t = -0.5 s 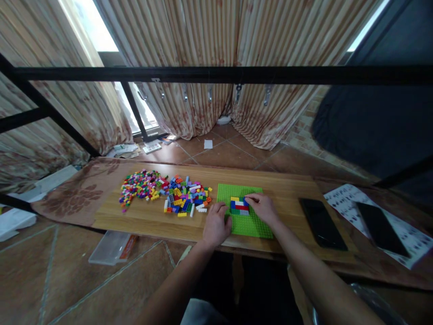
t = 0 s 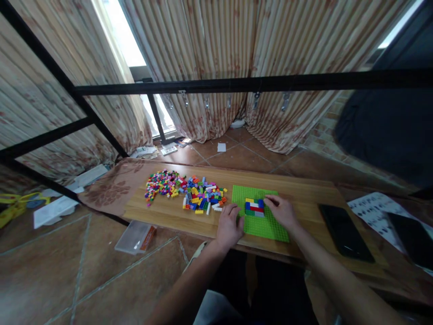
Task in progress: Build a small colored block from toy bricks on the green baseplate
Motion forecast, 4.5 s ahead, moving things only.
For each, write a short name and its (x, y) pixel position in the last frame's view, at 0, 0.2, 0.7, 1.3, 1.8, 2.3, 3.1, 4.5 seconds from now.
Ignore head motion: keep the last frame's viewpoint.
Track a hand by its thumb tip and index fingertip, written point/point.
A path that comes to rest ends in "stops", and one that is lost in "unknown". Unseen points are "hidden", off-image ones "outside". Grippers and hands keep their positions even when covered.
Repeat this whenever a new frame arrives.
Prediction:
pale lavender brick: hidden hidden hidden hidden hidden hidden (187, 198) (242, 209)
left hand: (241, 219)/(242, 211) (218, 223)/(220, 214) (203, 211)/(203, 203) (207, 208)/(205, 200) (207, 210)/(207, 203) (210, 210)/(208, 205) (192, 200)/(190, 194) (244, 205)/(244, 203)
right hand: (266, 200)/(264, 199) (279, 209)/(276, 206) (284, 220)/(282, 216) (283, 220)/(280, 218) stops

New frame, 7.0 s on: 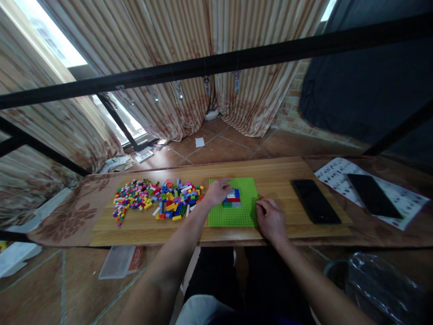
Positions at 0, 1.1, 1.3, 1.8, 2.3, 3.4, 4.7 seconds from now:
left hand: (230, 188)/(232, 181) (231, 191)/(233, 185) (231, 192)/(233, 185) (231, 191)/(235, 190) (215, 213)/(217, 206) (198, 206)/(198, 206) (230, 205)/(232, 197)

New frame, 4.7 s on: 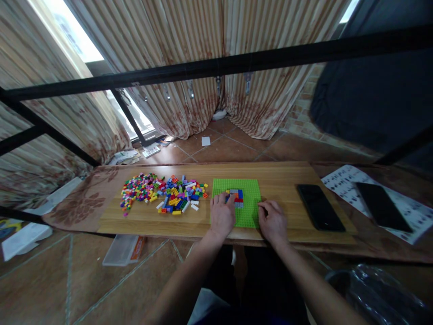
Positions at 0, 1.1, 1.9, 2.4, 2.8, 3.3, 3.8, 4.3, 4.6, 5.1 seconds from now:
left hand: (233, 205)/(235, 196) (235, 205)/(237, 196) (224, 210)/(222, 196) (228, 219)/(227, 208) (229, 220)/(227, 209) (196, 209)/(195, 199) (191, 206)/(190, 200) (193, 203)/(192, 201) (199, 201)/(193, 201) (195, 202)/(192, 198)
right hand: (261, 208)/(257, 206) (261, 208)/(257, 206) (256, 208)/(256, 206) (249, 213)/(251, 205) stops

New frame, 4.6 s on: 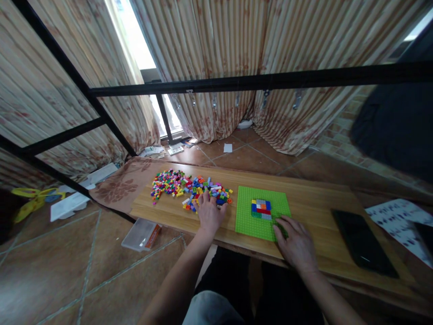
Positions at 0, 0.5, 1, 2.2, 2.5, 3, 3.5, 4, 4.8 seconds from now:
left hand: (224, 204)/(217, 202) (220, 204)/(217, 199) (210, 198)/(210, 193) (254, 206)/(261, 205) (255, 209)/(260, 207) (256, 207)/(259, 205) (257, 207)/(262, 202) (256, 207)/(262, 199) (258, 201)/(251, 193)

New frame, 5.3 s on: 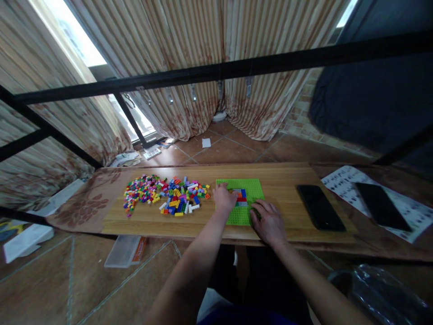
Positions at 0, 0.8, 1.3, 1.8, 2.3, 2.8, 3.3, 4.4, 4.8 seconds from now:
left hand: (234, 192)/(227, 185) (236, 209)/(232, 195) (199, 210)/(199, 201) (198, 202)/(194, 198) (198, 202)/(195, 199) (230, 198)/(228, 192) (233, 196)/(231, 188) (231, 196)/(230, 187) (228, 194)/(227, 187)

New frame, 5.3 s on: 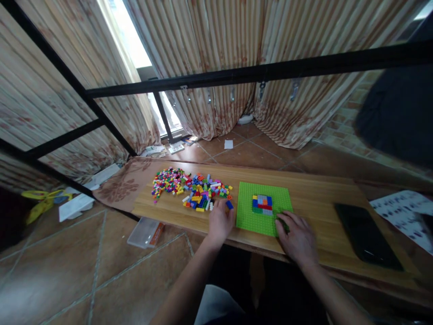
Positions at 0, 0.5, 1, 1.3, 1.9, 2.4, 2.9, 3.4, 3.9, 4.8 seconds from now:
dark blue brick: (229, 205) (221, 211) stops
dark green brick: hidden hidden hidden hidden (204, 207) (221, 206) (217, 199) stops
left hand: (231, 210)/(231, 201) (205, 217)/(205, 207) (206, 210)/(205, 204) (208, 208)/(206, 205) (211, 205)/(209, 201) (220, 210)/(221, 204) (214, 203)/(214, 197) (210, 210)/(208, 204) (203, 209)/(205, 202) (215, 211)/(216, 206)

